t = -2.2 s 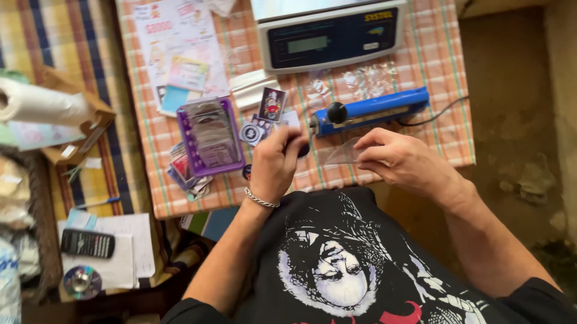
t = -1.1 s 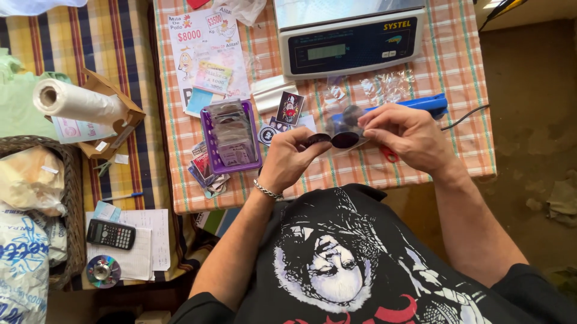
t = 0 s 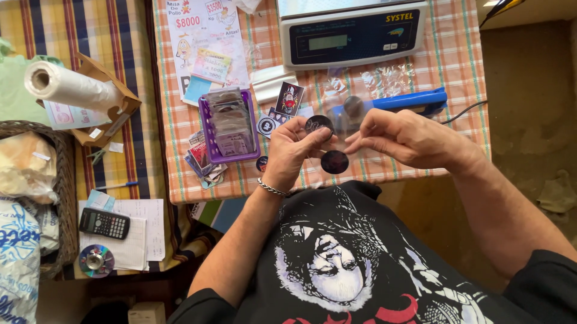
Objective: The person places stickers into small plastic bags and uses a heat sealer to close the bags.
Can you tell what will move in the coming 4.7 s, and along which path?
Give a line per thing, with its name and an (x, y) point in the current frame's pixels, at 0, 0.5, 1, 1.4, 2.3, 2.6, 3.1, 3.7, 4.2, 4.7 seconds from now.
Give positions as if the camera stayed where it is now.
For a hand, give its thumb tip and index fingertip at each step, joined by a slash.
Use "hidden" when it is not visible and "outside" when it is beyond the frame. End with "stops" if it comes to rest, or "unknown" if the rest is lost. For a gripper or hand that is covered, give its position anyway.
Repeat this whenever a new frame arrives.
round black sticker with white lettering: (319, 126) (318, 128) (322, 137) (314, 137) (299, 130) (293, 133) (293, 148) (285, 161) (287, 148) (333, 144)
round dark sticker with red design: (334, 162) (327, 166) (322, 173) (317, 172) (314, 162) (309, 163) (314, 174) (310, 173) (316, 144) (361, 140)
clear plastic bag: (347, 126) (345, 128) (345, 137) (337, 133) (330, 127) (329, 123) (324, 127) (316, 135) (304, 122) (342, 122)
left hand: (327, 131)/(324, 129) (319, 130)/(318, 132) (314, 133)/(316, 137) (313, 141)/(317, 144) (300, 137)/(304, 144) (295, 140)/(300, 145) (308, 167)/(300, 155) (292, 162)/(295, 163) (295, 144)/(301, 141) (340, 140)/(345, 140)
right hand: (360, 142)/(366, 140) (348, 168)/(357, 165) (341, 181)/(354, 180) (335, 173)/(339, 164) (345, 133)/(361, 93) (335, 137)/(339, 126) (330, 144)/(333, 137) (323, 148)/(319, 124) (305, 115)/(294, 106) (341, 106)/(331, 97)

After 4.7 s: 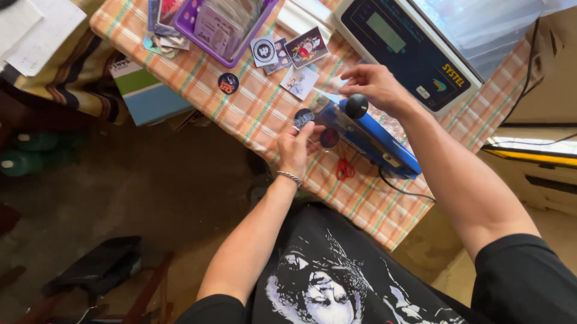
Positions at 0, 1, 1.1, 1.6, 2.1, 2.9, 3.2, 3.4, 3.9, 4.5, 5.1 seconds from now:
round black sticker with white lettering: (304, 119) (350, 128) (352, 128) (356, 127) (356, 128) (354, 131) (354, 129) (355, 130) (352, 133) (319, 172) (298, 190)
round dark sticker with red design: (329, 138) (375, 145) (374, 146) (376, 147) (375, 147) (373, 150) (374, 149) (373, 148) (376, 150) (347, 184) (328, 204)
clear plastic bag: (329, 108) (375, 120) (374, 122) (370, 132) (368, 134) (366, 139) (366, 137) (366, 136) (366, 138) (334, 177) (314, 196)
blue heat sealer: (370, 137) (370, 137) (370, 137) (362, 154) (360, 155) (360, 150) (359, 152) (359, 152) (358, 153) (361, 156) (368, 163)
left hand: (313, 122)/(317, 126) (356, 140)/(357, 142) (356, 140)/(358, 142) (359, 139)/(362, 141) (359, 140)/(362, 141) (350, 131)/(354, 137) (350, 130)/(354, 135) (350, 133)/(355, 137) (366, 145)/(351, 141) (337, 184)/(323, 177) (316, 204)/(301, 193)
right hand: (342, 92)/(341, 76) (387, 95)/(389, 85) (389, 88)/(388, 80) (359, 109)/(354, 99) (350, 107)/(348, 103) (350, 104)/(350, 99) (347, 104)/(349, 99) (348, 103)/(350, 98) (347, 101)/(349, 95) (347, 96)/(352, 89) (365, 125)/(361, 115)

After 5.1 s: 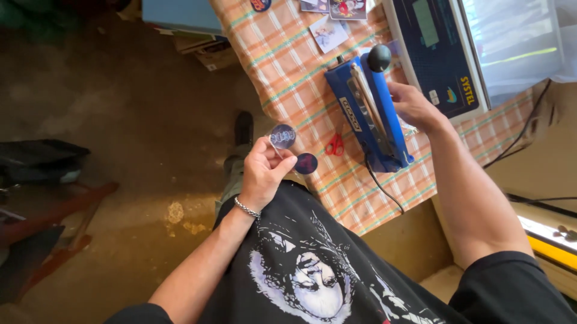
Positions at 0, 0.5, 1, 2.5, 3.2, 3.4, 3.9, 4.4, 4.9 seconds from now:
round black sticker with white lettering: (282, 137) (280, 132) (335, 146) hidden hidden hidden hidden hidden hidden
round dark sticker with red design: (306, 164) (304, 161) (325, 178) (358, 111) stops
clear plastic bag: (295, 150) (293, 146) (329, 161) (369, 109) (367, 111) (368, 112) (369, 111) (368, 111) (364, 113)
left hand: (294, 158)/(283, 142) (290, 155)/(280, 137) (323, 169)/(329, 152) (358, 114)/(355, 114) (356, 114)/(355, 118) (356, 114)/(356, 117) (358, 113)/(357, 115) (358, 113)/(358, 116) (355, 106)/(358, 115)
right hand: (371, 103)/(370, 94) (424, 103)/(427, 99) (342, 163)/(350, 104) (385, 98)/(386, 94) (366, 67)/(362, 60) (367, 67)/(362, 62) (370, 66)/(365, 59) (366, 65)/(364, 59) (363, 64)/(363, 59)

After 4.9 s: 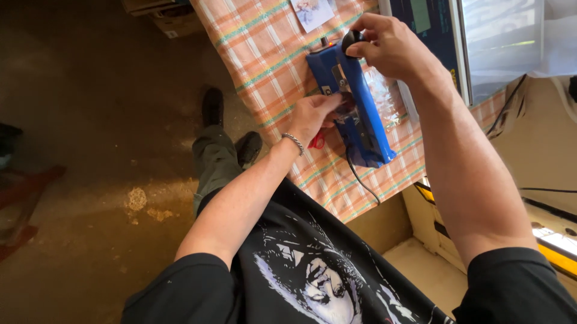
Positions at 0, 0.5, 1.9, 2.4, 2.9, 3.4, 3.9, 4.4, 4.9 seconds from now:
round black sticker with white lettering: hidden hidden hidden (419, 106) (323, 158) (310, 127) (303, 136) (338, 103) (346, 105)
round dark sticker with red design: (345, 102) (343, 103) (278, 59) stops
clear plastic bag: (349, 103) (347, 103) hidden (425, 96) (329, 147) (319, 121) (307, 135) (342, 102) (349, 105)
blue heat sealer: (354, 105) (355, 104) (366, 101) (366, 101) (366, 101) (366, 101) (366, 101) (361, 110) (356, 108)
left hand: (340, 96)/(342, 104) (340, 99)/(340, 104) (223, 139)/(212, 121) (324, 144)/(319, 131) (326, 157)/(328, 147) (309, 132)/(307, 136) (303, 141)/(302, 149) (337, 108)/(339, 110) (347, 110)/(344, 113)
right hand: (352, 50)/(353, 44) (348, 50)/(350, 45) (355, 95)/(360, 89) (424, 106)/(430, 107) (322, 160)/(337, 126) (366, 122)/(372, 116) (408, 103)/(407, 107) (360, 49)/(362, 36) (354, 49)/(359, 40)

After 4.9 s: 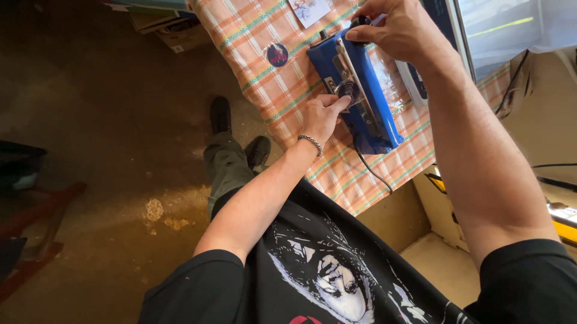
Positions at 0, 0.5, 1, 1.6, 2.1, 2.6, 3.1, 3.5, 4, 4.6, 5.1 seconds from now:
round black sticker with white lettering: (348, 93) (348, 93) (349, 94) (345, 103) (276, 113) (266, 81) (257, 84) (277, 55) (282, 62) outside outside
clear plastic bag: (351, 92) (351, 93) (351, 95) (348, 104) hidden hidden hidden hidden hidden hidden hidden
left hand: (349, 97)/(347, 101) (350, 97)/(348, 101) (345, 89)/(344, 95) (339, 106)/(340, 110) (273, 119)/(270, 118) (263, 85)/(258, 83) (254, 87)/(250, 86) (269, 61)/(266, 57) (277, 61)/(274, 66) (198, 1)/outside outside
right hand: (351, 33)/(354, 24) (344, 34)/(348, 27) (339, 36)/(346, 31) (339, 39)/(347, 30) (355, 28)/(359, 22) (367, 66)/(365, 62) (408, 79)/(399, 76) (431, 84)/(443, 73) (354, 179)/(345, 198) (311, 192)/(308, 195) (256, 143)/(261, 144)

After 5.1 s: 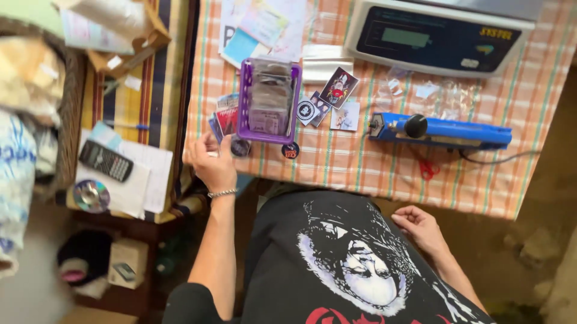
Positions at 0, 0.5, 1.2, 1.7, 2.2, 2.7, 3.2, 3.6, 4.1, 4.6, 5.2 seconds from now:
long clear plastic bag: hidden hidden hidden (337, 42) (425, 160) (435, 189) (408, 226) (462, 240) (523, 263) (472, 235) (474, 284)
rectangular black sticker with red and white figure: (339, 88) (339, 88) (339, 88) (339, 88) (339, 88) (339, 88) (339, 88) (339, 88) (340, 82) (449, 254) (437, 290)
left hand: (230, 135)/(209, 133) (317, 70)/(324, 57) (323, 63)/(314, 62) (330, 37)/(330, 39) (421, 159)/(416, 140) (381, 194)/(385, 194) (292, 186)/(329, 173) (330, 116)/(333, 116) (334, 87)/(329, 93) (435, 240)/(432, 243) (422, 281)/(416, 286)
right hand: (395, 219)/(397, 213) (376, 251)/(376, 250) (413, 246)/(408, 250) (433, 237)/(429, 240) (440, 199)/(424, 143) (477, 169)/(471, 172) (470, 225)/(465, 220) (531, 259)/(509, 257) outside (503, 252)/(504, 260) (508, 305)/(509, 298)

